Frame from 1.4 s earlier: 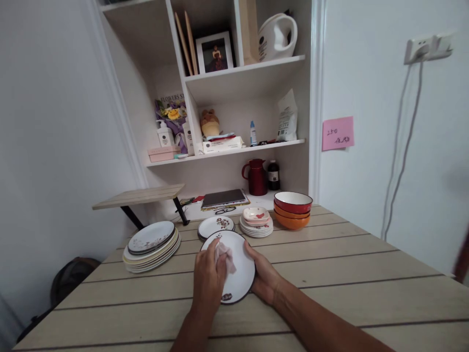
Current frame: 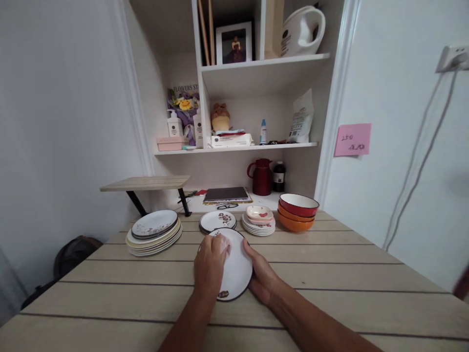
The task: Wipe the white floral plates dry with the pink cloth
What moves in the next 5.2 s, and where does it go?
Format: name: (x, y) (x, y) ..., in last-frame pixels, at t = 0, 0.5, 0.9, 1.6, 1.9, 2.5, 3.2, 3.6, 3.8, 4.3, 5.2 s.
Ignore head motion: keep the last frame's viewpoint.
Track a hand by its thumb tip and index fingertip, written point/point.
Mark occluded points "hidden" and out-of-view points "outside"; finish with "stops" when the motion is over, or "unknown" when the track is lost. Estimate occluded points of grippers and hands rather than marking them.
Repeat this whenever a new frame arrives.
white floral plate: (226, 264) (232, 252) (223, 264) (227, 255) (230, 255) (230, 272) (245, 245) (230, 263) (233, 258) (246, 243) (247, 243)
pink cloth: (223, 244) (235, 243) (222, 238) (239, 248) (244, 253) (235, 246) (239, 254) (236, 244) (221, 235) (238, 253) (231, 249)
left hand: (224, 246)/(223, 238) (235, 254)/(240, 240) (225, 247)/(230, 235) (240, 255)/(248, 251) (243, 261)/(253, 258) (233, 255)/(240, 246) (237, 259)/(246, 252) (236, 256)/(246, 242) (223, 248)/(232, 235) (246, 267)/(255, 256) (231, 260)/(244, 249)
right hand: (242, 239)/(227, 243) (251, 235)/(235, 237) (242, 240)/(225, 244) (248, 234)/(228, 242) (246, 235)/(229, 244) (242, 244)/(229, 248) (262, 231)/(247, 231) (245, 237)/(231, 241) (247, 236)/(231, 241) (264, 229)/(248, 230) (264, 230)/(249, 229)

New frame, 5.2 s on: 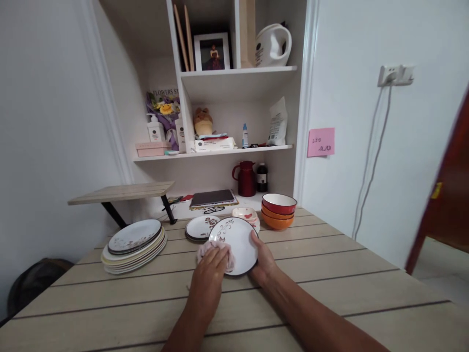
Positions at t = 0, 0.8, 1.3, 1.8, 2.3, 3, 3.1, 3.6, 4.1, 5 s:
white floral plate: (233, 246) (225, 260) (221, 268) (224, 262) (225, 262) (223, 267) (224, 267) (220, 265) (223, 267) (226, 269)
pink cloth: (217, 255) (200, 248) (225, 259) (220, 264) (220, 269) (223, 277) (224, 277) (215, 279) (224, 267) (217, 281)
left hand: (218, 266)/(231, 253) (206, 261)/(216, 240) (233, 274)/(242, 253) (204, 250)/(193, 230) (207, 250)/(218, 246) (213, 259)/(222, 257) (214, 259)/(223, 258) (209, 253)/(225, 255) (205, 251)/(227, 252) (208, 252)/(230, 253)
right hand: (248, 231)/(234, 232) (240, 240)/(225, 244) (235, 243)/(219, 248) (240, 240)/(223, 247) (239, 240)/(221, 248) (237, 239)/(238, 234) (236, 240)/(237, 230) (219, 293)/(210, 257) (231, 279)/(226, 274) (228, 286)/(223, 280)

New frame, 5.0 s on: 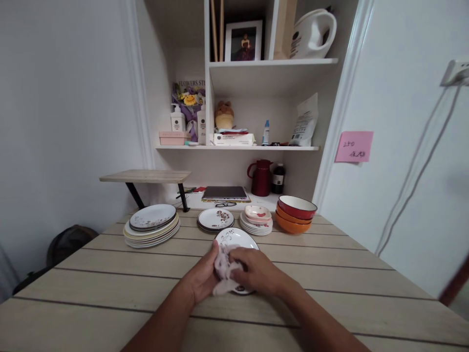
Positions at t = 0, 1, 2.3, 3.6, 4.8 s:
white floral plate: (237, 260) (240, 263) (239, 262) (237, 261) (230, 252)
pink cloth: (226, 270) (240, 241) (229, 242) (255, 270) (226, 250)
left hand: (220, 242)/(241, 246) (221, 242)/(240, 244) (221, 240)/(241, 244) (224, 243)/(238, 244) (223, 244)/(227, 239)
right hand: (237, 276)/(233, 270) (247, 248)/(247, 241) (234, 248)/(235, 232) (255, 270)/(251, 264) (260, 229)/(258, 222)

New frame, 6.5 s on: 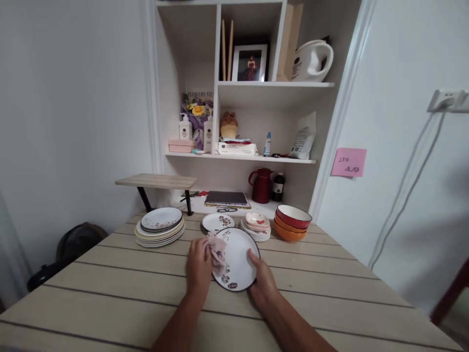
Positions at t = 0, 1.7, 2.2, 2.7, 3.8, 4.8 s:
white floral plate: (235, 259) (233, 254) (224, 256) (225, 258) (230, 257) (235, 240)
pink cloth: (216, 252) (203, 251) (195, 241) (196, 242) (207, 243) hidden
left hand: (207, 248)/(211, 241) (216, 245)/(212, 245) (210, 240)/(208, 237) (209, 240)/(207, 236) (219, 246)/(216, 238) unknown
right hand: (247, 250)/(242, 246) (243, 244)/(243, 243) (235, 250)/(233, 242) (224, 234)/(223, 225) (237, 241)/(234, 233) (249, 234)/(254, 228)

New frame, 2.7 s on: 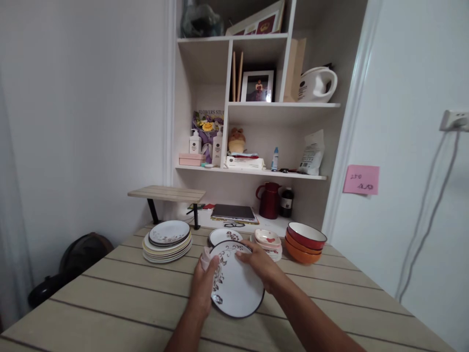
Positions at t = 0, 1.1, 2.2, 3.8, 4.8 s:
white floral plate: (236, 279) (242, 278) (247, 259) hidden (226, 282)
pink cloth: (206, 259) (218, 261) hidden (207, 286) (221, 285)
left hand: (219, 257)/(216, 253) (231, 266)/(226, 256) unknown
right hand: (236, 253)/(234, 242) (250, 261)/(245, 251) (263, 254)/(266, 246) unknown

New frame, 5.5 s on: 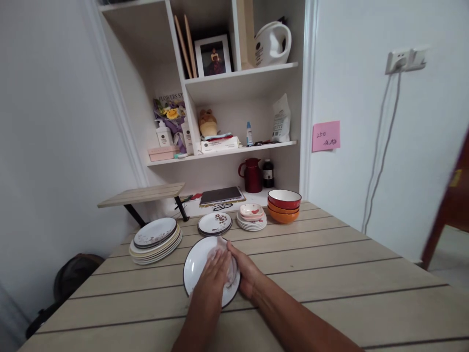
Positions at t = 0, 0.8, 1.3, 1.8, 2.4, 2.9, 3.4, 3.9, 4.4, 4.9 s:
white floral plate: (212, 272) (218, 262) (216, 263) (219, 259) (215, 264) (217, 270) (218, 259) stops
pink cloth: (223, 262) (211, 265) (224, 250) (230, 245) (219, 267) (202, 250) (230, 248) (220, 243) (217, 261) (215, 240)
left hand: (224, 278)/(232, 261) (215, 283)/(223, 271) (225, 269)/(236, 258) (233, 257)/(237, 243) (217, 284)/(230, 268) (203, 264)/(208, 248) (237, 264)/(241, 248) (226, 255)/(229, 237) (218, 277)/(223, 256) (221, 250)/(220, 234)
right hand: (227, 242)/(213, 253) (232, 240)/(220, 245) (231, 240)/(216, 246) (235, 238)/(221, 239) (232, 240)/(216, 247) (228, 243)/(215, 248) (236, 238)/(225, 246) (234, 238)/(219, 239) stops

